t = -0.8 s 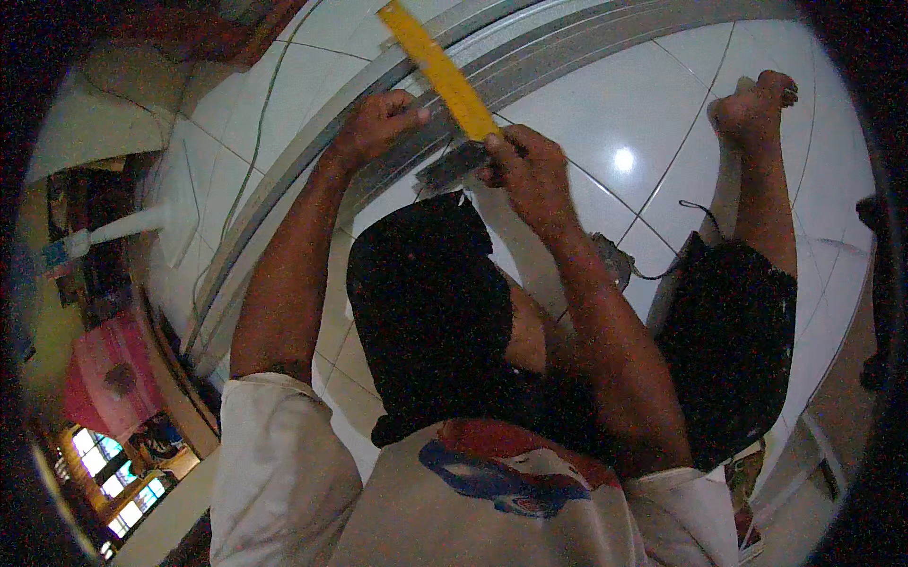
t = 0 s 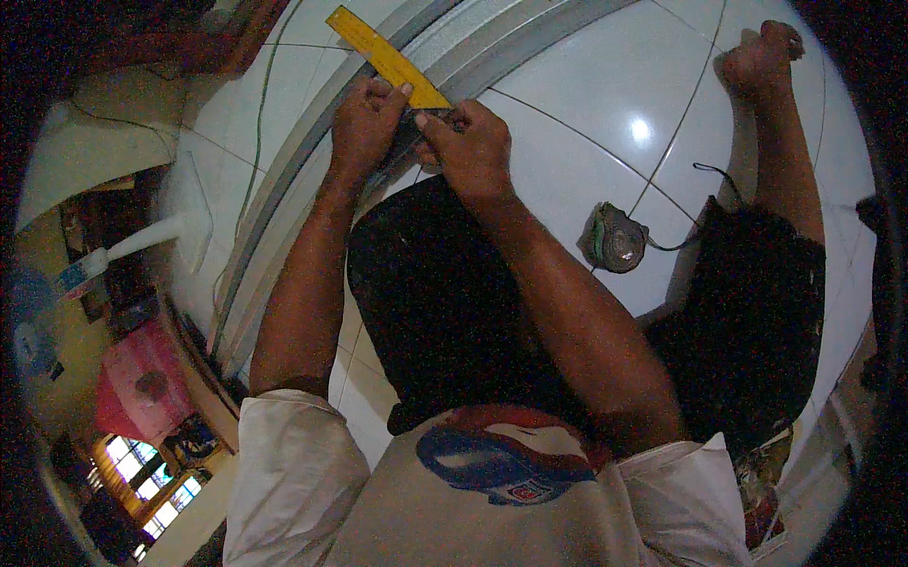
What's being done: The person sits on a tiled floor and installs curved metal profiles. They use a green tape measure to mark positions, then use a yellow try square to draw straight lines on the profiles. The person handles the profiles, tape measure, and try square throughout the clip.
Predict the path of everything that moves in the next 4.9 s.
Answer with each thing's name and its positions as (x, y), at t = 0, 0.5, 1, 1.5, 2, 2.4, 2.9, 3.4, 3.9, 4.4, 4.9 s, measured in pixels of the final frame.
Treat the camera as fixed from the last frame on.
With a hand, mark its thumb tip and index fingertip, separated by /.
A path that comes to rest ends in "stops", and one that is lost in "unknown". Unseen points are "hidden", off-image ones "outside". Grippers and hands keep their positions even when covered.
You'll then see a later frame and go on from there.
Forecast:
yellow try square with dark handle: (403, 74) (376, 78) (378, 83) (391, 76) (382, 50) (386, 55) (387, 58) (373, 54) (372, 56) (381, 66) (455, 11)
thin metal marking scriber: hidden hidden hidden hidden (474, 112) (495, 95) (471, 79) (417, 78) (441, 93) (463, 108) hidden
left hand: (404, 87)/(393, 94) (383, 97)/(368, 70) (390, 101)/(368, 71) (401, 97)/(377, 67) (401, 72)/(378, 43) (403, 75)/(378, 48) (402, 76)/(378, 50) (402, 81)/(385, 56) (410, 88)/(395, 62) (401, 89)/(385, 62) (374, 95)/(358, 73)
right hand: (418, 124)/(434, 126) (388, 125)/(406, 126) (397, 132)/(412, 135) (468, 106)/(461, 115) (469, 116)/(457, 116) (493, 115)/(479, 107) (482, 94)/(482, 85) (426, 95)/(431, 85) (419, 102)/(428, 95) (464, 114)/(467, 100) (512, 71)/(505, 74)

